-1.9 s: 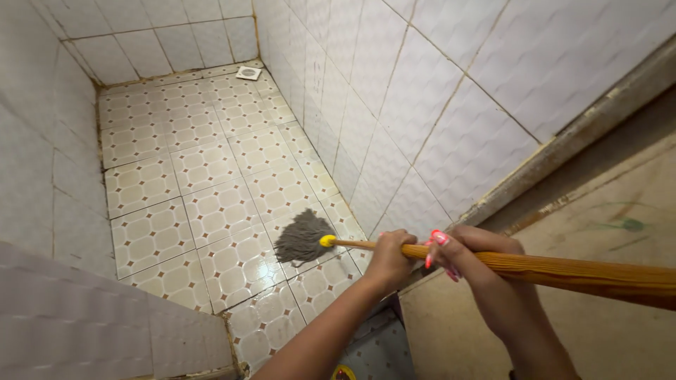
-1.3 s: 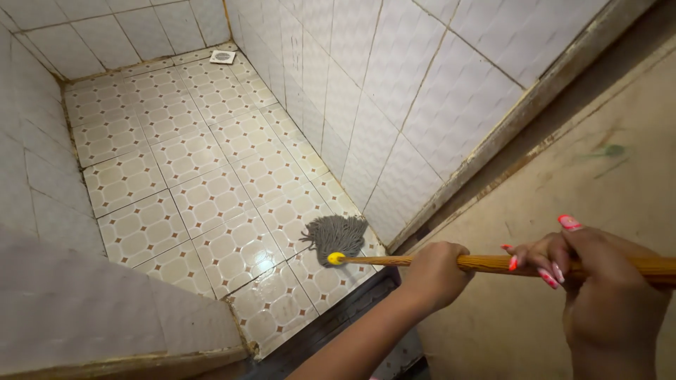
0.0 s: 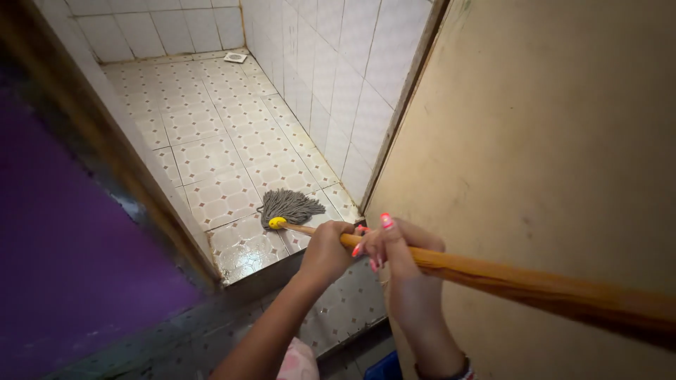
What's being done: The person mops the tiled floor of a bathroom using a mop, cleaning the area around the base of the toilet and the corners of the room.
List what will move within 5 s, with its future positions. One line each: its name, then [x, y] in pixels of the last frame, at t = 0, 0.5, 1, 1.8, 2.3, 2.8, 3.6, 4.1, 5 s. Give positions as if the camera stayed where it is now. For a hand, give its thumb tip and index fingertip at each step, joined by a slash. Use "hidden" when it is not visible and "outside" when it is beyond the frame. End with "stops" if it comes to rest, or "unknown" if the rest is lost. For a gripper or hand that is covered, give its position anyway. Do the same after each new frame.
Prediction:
string mop with wooden handle: [351, 242] [346, 267] [351, 281] outside outside outside outside outside outside
left hand: [363, 244]/[357, 236] [358, 269]/[351, 255] [356, 271]/[353, 267] [376, 350]/[371, 351] outside outside outside outside outside
right hand: [392, 217]/[379, 254] [382, 263]/[365, 299] [397, 282]/[383, 318] outside outside outside outside outside outside

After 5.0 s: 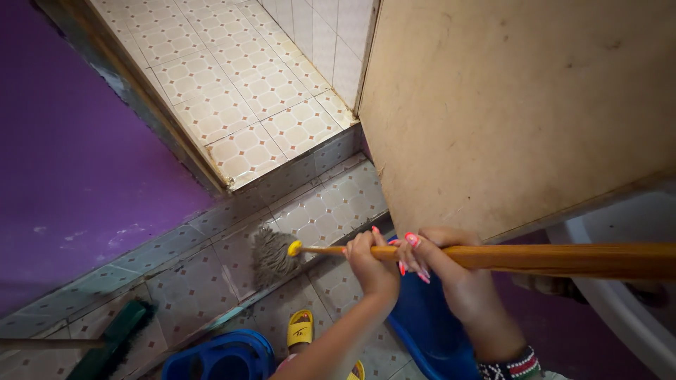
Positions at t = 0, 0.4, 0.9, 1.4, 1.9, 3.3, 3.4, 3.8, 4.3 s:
string mop with wooden handle: [387, 253] [408, 225] [433, 248] [427, 285] [398, 325] outside outside outside outside
left hand: [378, 230]/[379, 248] [416, 218]/[408, 224] [446, 255]/[429, 255] [430, 287]/[425, 281] [397, 323]/[391, 315] outside outside outside outside
right hand: [416, 235]/[425, 270] [429, 216]/[425, 240] [467, 236]/[453, 255] [476, 276]/[466, 305] [445, 308]/[445, 342] outside outside outside outside

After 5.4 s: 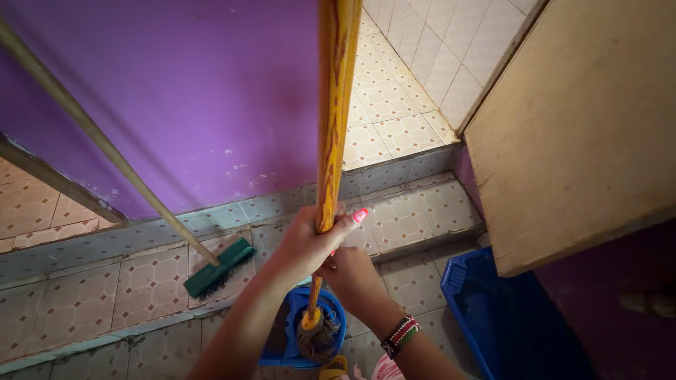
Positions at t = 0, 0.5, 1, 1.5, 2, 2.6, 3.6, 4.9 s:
string mop with wooden handle: [326, 211] [317, 210] [329, 218] [328, 221] [297, 211] [318, 197] [315, 191] [303, 192]
left hand: [360, 217]/[336, 238] [348, 206]/[324, 233] [355, 222]/[333, 243] [354, 225]/[335, 248] [323, 217]/[318, 231] [332, 224]/[332, 213] [339, 221]/[332, 238] [320, 225]/[321, 227]
right hand: [314, 269]/[319, 266] [308, 272]/[314, 267] [312, 264]/[310, 254] [313, 263]/[314, 257] [331, 235]/[313, 196] [288, 202]/[300, 215] [289, 150]/[283, 152] [290, 204]/[285, 184]

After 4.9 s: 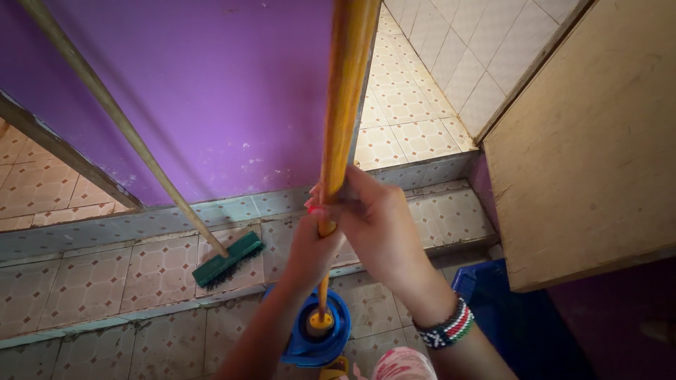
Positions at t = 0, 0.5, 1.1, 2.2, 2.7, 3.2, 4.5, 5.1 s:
string mop with wooden handle: [331, 195] [326, 201] [350, 205] [337, 210] [348, 212] [369, 220] [339, 205] [362, 205]
left hand: [342, 228]/[343, 231] [329, 223]/[340, 222] [351, 244]/[352, 239] [346, 261]/[344, 250] [356, 243]/[357, 243] [368, 245]/[373, 232] [339, 236]/[338, 235] [355, 242]/[354, 235]
right hand: [322, 208]/[318, 187] [316, 209]/[328, 203] [312, 188]/[331, 226] [298, 197]/[324, 231] [318, 191]/[327, 219] [342, 199]/[339, 214] [304, 177]/[317, 214] [327, 190]/[331, 211]

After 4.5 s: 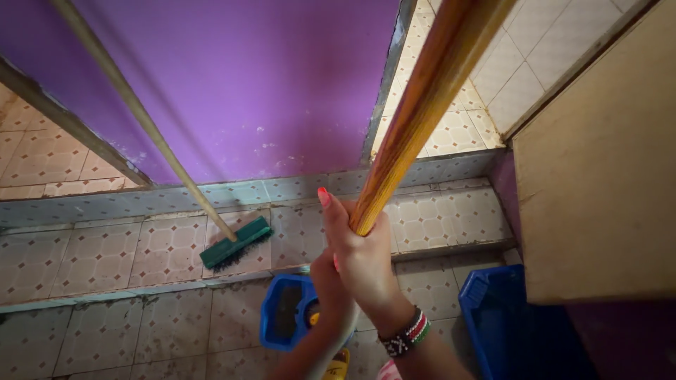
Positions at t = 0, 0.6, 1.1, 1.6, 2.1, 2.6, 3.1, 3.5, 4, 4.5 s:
string mop with wooden handle: [363, 222] [389, 222] [375, 213] [387, 221] [380, 223] [390, 228] [439, 241] [466, 262] [544, 343] outside
left hand: [358, 250]/[356, 248] [376, 258]/[375, 250] [373, 257]/[375, 255] [378, 257]/[376, 248] [379, 251]/[381, 233] [388, 257]/[388, 247] [415, 276]/[413, 274] [416, 295]/[417, 290] [459, 346]/[452, 341] [468, 377]/[463, 376]
right hand: [329, 195]/[341, 240] [353, 207]/[355, 232] [345, 187]/[351, 231] [352, 202]/[359, 232] [349, 207]/[349, 227] [359, 213]/[353, 228] [406, 221]/[412, 253] [437, 233]/[438, 275] [525, 308]/[521, 351] outside

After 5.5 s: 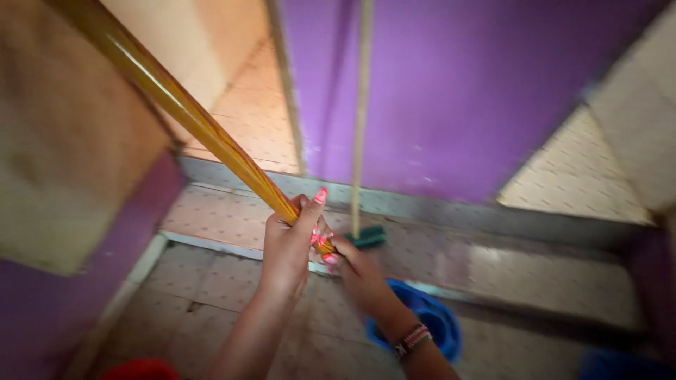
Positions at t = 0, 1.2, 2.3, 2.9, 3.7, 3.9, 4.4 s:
string mop with wooden handle: [285, 211] [128, 62] outside outside outside outside outside
left hand: [318, 196]/[309, 216] [108, 44]/[114, 51] [194, 11]/[194, 8] outside outside outside outside
right hand: [331, 259]/[326, 240] [145, 115]/[153, 119] outside outside outside outside outside

